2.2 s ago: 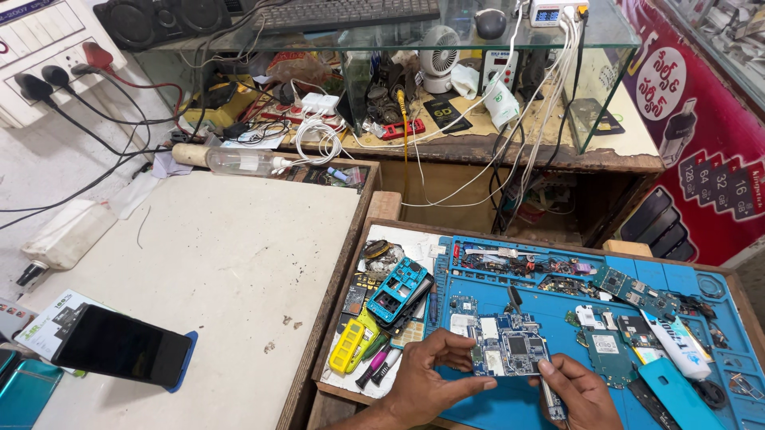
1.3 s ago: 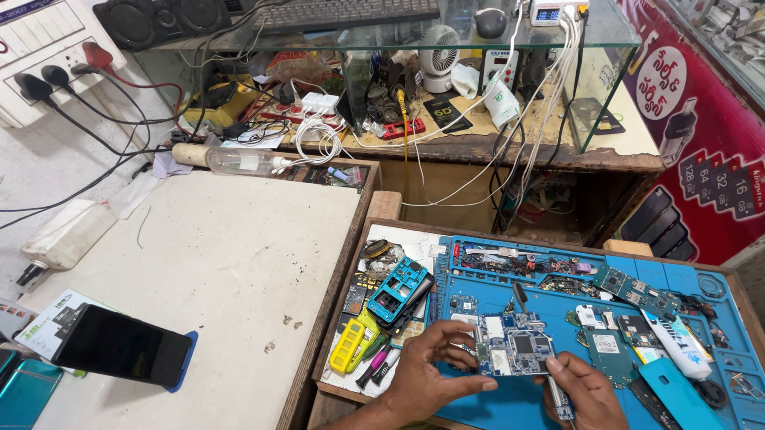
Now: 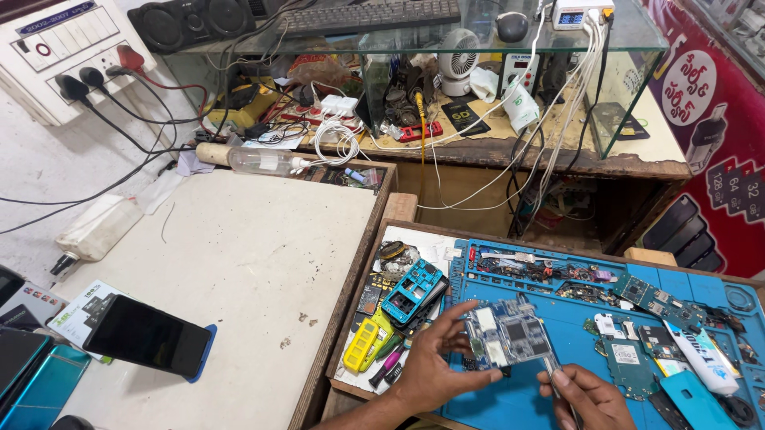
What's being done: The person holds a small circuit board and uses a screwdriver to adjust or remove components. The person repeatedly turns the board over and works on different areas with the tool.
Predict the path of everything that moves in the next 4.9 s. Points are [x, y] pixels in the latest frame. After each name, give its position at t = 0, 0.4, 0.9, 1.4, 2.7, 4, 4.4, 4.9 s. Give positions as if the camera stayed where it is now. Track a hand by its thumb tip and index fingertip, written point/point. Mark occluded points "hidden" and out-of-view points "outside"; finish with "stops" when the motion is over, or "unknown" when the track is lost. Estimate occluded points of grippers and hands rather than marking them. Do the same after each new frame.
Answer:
blue circuit board: [507, 336] [507, 332] [507, 344] [508, 346] [530, 375] [527, 371] [525, 387] [516, 374]
toothbrush with black bristles: [552, 364] [561, 374] [570, 342] [575, 342] [561, 342] [549, 338] [548, 349] [532, 338]
left hand: [495, 377]/[477, 301] [493, 372]/[473, 297] [503, 398]/[473, 317] [501, 397]/[472, 321] [498, 384]/[505, 335] [482, 349]/[494, 346] [488, 359]/[498, 358] [480, 343]/[489, 345]
right hand: [560, 372]/[546, 379] [550, 381]/[545, 381] [548, 377]/[563, 366] [550, 382]/[567, 366] [572, 374]/[557, 375] [571, 375]/[546, 381] [558, 370]/[543, 381] [549, 375]/[538, 384]

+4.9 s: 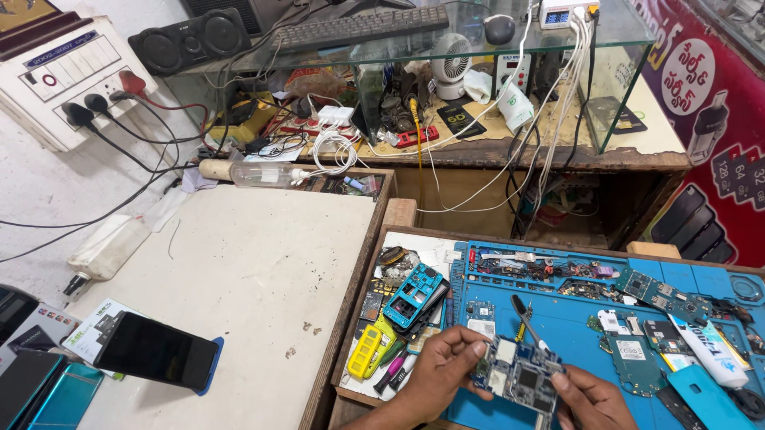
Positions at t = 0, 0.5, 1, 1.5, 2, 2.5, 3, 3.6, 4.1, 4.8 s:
left hand: [480, 345]/[489, 346] [477, 340]/[486, 348] [477, 342]/[490, 346] [480, 348]/[485, 358] [481, 353]/[489, 359] [480, 352]/[486, 367] [481, 350]/[484, 365] [479, 350]/[485, 363] stops

